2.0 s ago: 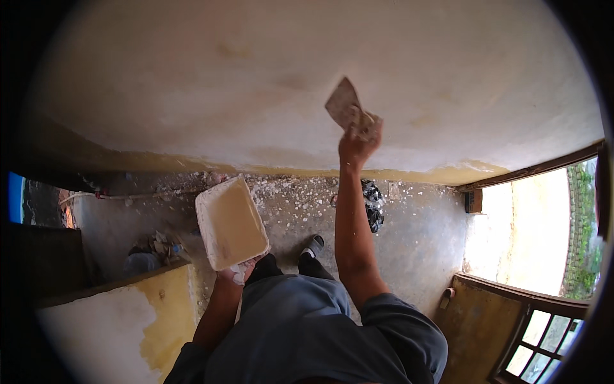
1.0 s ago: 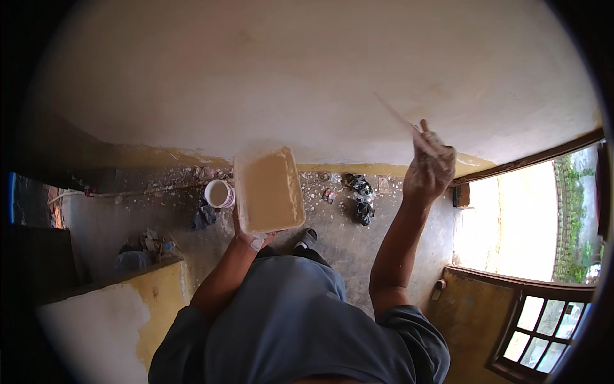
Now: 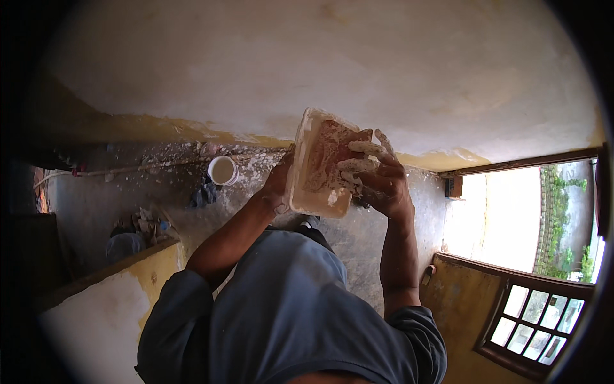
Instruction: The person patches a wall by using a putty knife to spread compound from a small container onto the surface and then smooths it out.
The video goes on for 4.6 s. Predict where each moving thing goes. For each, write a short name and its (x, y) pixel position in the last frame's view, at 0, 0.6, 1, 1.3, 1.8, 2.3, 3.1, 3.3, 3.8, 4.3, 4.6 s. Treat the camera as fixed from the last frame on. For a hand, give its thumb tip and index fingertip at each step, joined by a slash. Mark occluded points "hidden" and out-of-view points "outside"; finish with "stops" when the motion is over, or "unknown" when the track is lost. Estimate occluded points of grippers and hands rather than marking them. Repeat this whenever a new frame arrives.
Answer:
white rectangular tray of compound: (317, 165) (325, 156) (329, 136) (291, 125) (222, 176) (220, 174) (222, 191) (229, 179) (219, 189) hidden hidden
wide red putty knife: (336, 156) (351, 153) (363, 146) (384, 129) (357, 117) (410, 69) (356, 89) (403, 65) (350, 90) (402, 94) (372, 83)
left hand: (304, 149)/(325, 147) (309, 142)/(332, 139) (347, 150)/(344, 123) (274, 124)/(287, 111) (208, 193)/(230, 161) (203, 189)/(222, 166) (210, 203)/(233, 178) (213, 187)/(241, 163) (206, 202)/(227, 179) unknown
right hand: (356, 182)/(349, 175) (365, 180)/(360, 174) (371, 172)/(375, 167) (383, 153)/(386, 147) (355, 125)/(354, 118) (424, 74)/(422, 70) (368, 94)/(365, 87) (413, 74)/(416, 69) (360, 101)/(365, 98) (395, 96)/(401, 96) (381, 90)/(388, 91)

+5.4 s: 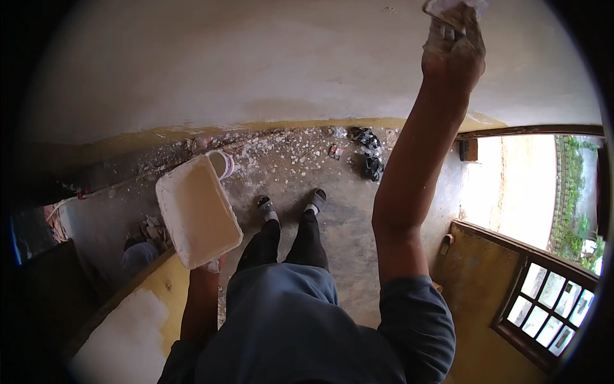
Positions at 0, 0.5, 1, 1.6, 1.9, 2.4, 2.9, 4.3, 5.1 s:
white rectangular tray of compound: (199, 211) (226, 199) (239, 204) (237, 213) (241, 211) (237, 221) hidden hidden hidden
wide red putty knife: (451, 11) (355, 69) (335, 98) (307, 67) (313, 46) (263, 78) (385, 80) (320, 71) (372, 44)
left hand: (187, 219)/(216, 191) (206, 181)/(236, 169) (216, 178)/(239, 168) (222, 203)/(241, 189) (226, 209)/(246, 194) (218, 224)/(237, 211) unknown
right hand: (470, 16)/(462, 10) (367, 79)/(369, 79) (342, 103)/(344, 104) (326, 72)/(328, 65) (333, 53)/(341, 45) (266, 93)/(273, 91) (385, 85)/(392, 92) (338, 78)/(339, 74) (392, 54)/(395, 56)

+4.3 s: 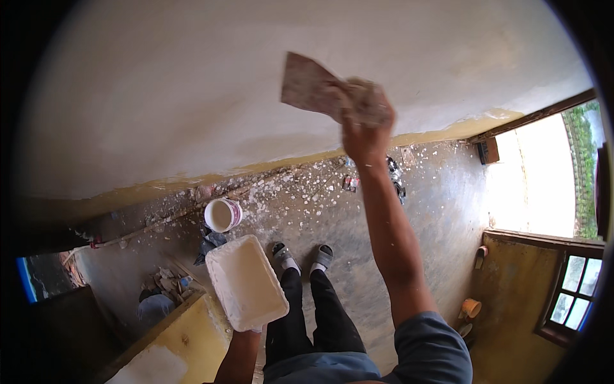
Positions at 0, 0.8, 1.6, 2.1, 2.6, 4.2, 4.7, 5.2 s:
white rectangular tray of compound: hidden hidden (263, 282) (262, 281) (262, 281) (261, 283) (276, 274) (306, 296)
wide red putty knife: (314, 86) (376, 40) (412, 46) (357, 153) (326, 148) (352, 115) (371, 241) (335, 322)
right hand: (340, 92)/(340, 86) (404, 49)/(407, 52) (439, 52)/(431, 51) (364, 155)/(360, 153) (335, 146)/(336, 145) (361, 126)/(359, 123) (391, 249)/(390, 237) (388, 335)/(360, 348)

